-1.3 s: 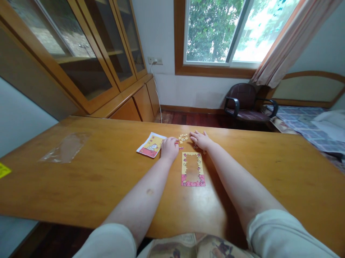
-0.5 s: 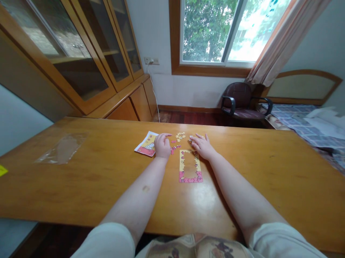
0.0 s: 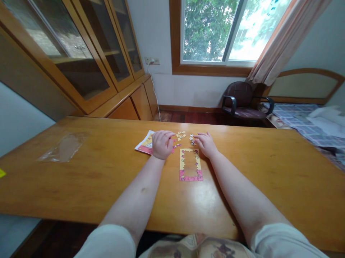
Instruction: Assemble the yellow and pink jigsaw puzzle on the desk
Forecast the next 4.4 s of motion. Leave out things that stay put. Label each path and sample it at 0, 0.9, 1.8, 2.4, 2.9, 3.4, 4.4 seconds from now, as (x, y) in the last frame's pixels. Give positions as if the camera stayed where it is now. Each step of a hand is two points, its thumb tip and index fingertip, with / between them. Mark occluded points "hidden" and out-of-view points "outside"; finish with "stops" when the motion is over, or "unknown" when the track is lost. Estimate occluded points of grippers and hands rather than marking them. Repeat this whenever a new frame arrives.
pink and white puzzle piece: hidden hidden hidden (173, 147) (175, 148) (189, 162) (190, 164)
left hand: (169, 137)/(173, 134) (171, 150)/(175, 144) (174, 148)/(174, 146) (174, 148)/(174, 149) (173, 149)/(172, 150) (189, 163)/(187, 164) (185, 176)/(185, 154)
right hand: (196, 139)/(193, 138) (201, 150)/(197, 154) (201, 150)/(197, 155) (200, 150)/(197, 154) (200, 150)/(197, 155) (191, 160)/(192, 162) (193, 162)/(194, 165)

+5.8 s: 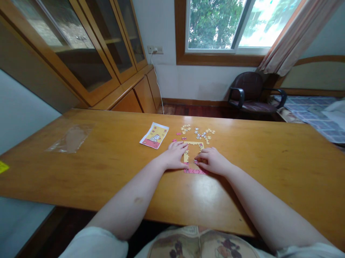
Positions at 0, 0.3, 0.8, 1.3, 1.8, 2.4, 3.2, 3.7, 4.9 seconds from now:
left hand: (189, 169)/(190, 148) (189, 169)/(190, 147) (189, 169)/(190, 147) (189, 169)/(190, 147) (189, 169)/(190, 147) (189, 168)/(190, 146) (189, 169)/(190, 147) (199, 166)/(200, 161) (200, 166)/(200, 163)
right hand: (196, 164)/(195, 162) (197, 164)/(196, 163) (199, 161)/(198, 161) (198, 161)/(200, 163) (199, 160)/(200, 163) (197, 160)/(198, 163) (200, 153)/(200, 155) (202, 147)/(202, 149) (202, 147)/(202, 150)

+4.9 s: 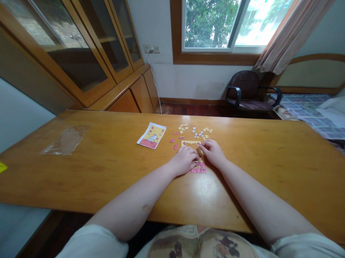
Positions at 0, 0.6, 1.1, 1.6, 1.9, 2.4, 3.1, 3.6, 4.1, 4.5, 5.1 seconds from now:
left hand: (198, 165)/(198, 162) (199, 165)/(198, 162) (199, 166)/(199, 162) (199, 164)/(199, 164) (199, 165)/(199, 162) (199, 163)/(199, 162) (197, 164)/(199, 166) (197, 164)/(199, 165) (197, 162)/(200, 163) (198, 165)/(199, 161) (186, 156)/(187, 150)
right hand: (199, 146)/(200, 149) (200, 146)/(200, 149) (200, 146)/(200, 149) (199, 146)/(200, 149) (199, 146)/(200, 149) (199, 146)/(200, 149) (199, 146)/(200, 150) (199, 146)/(200, 149) (200, 146)/(200, 149) (200, 145)/(201, 149) (203, 161)/(208, 159)

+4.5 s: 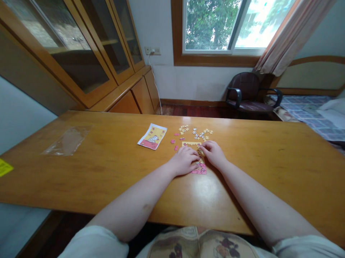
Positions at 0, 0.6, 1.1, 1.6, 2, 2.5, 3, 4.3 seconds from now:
pink puzzle piece with dark and white markings: (182, 139) (182, 139) (182, 139) (182, 139) (180, 140) (178, 142) (177, 142) (194, 163)
left hand: (198, 166)/(200, 162) (186, 157)/(188, 151) (185, 167)/(186, 147) (182, 149)/(183, 143) (178, 144)/(180, 140) (178, 143)/(179, 143) (176, 143)/(177, 144) (193, 163)/(194, 163)
right hand: (200, 146)/(201, 150) (204, 162)/(208, 160) (203, 163)/(208, 161) (201, 153)/(208, 158) (200, 151)/(207, 156) stops

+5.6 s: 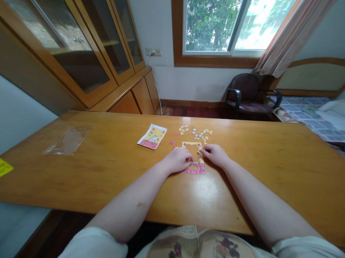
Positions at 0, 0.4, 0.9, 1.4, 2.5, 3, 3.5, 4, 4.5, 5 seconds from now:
left hand: (191, 162)/(192, 163) (186, 164)/(192, 166) (186, 164)/(191, 166) (186, 163)/(191, 166) (185, 162)/(191, 165) (185, 163)/(192, 165) (172, 143)/(173, 140) (173, 144)/(173, 143) (178, 145)/(178, 144) (170, 142)/(171, 141)
right hand: (200, 150)/(206, 156) (200, 153)/(204, 158) (199, 165)/(200, 171) (199, 165)/(200, 170) (198, 164)/(200, 170) (198, 164)/(200, 170) (200, 159)/(200, 165) (200, 158)/(199, 163) stops

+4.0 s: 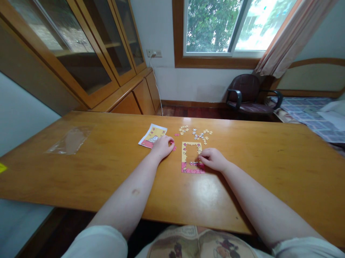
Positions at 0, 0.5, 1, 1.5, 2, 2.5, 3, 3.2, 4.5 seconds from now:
pink puzzle piece with white patch: hidden hidden (172, 143) (171, 144) (170, 145) (170, 146) (171, 148) (174, 148) (191, 155)
left hand: (174, 144)/(173, 143) (178, 145)/(178, 144) (171, 142)/(171, 141) (171, 143)/(171, 143) (166, 144)/(169, 142) (170, 145)/(170, 146) (169, 149)/(169, 148) (173, 150)/(174, 149) (190, 153)/(192, 152)
right hand: (199, 158)/(199, 163) (199, 157)/(198, 162) (199, 158)/(198, 162) (199, 158)/(198, 162) (199, 158)/(198, 162) (199, 158)/(199, 162) (199, 157)/(198, 162) (199, 157)/(198, 162) (192, 158)/(193, 159)

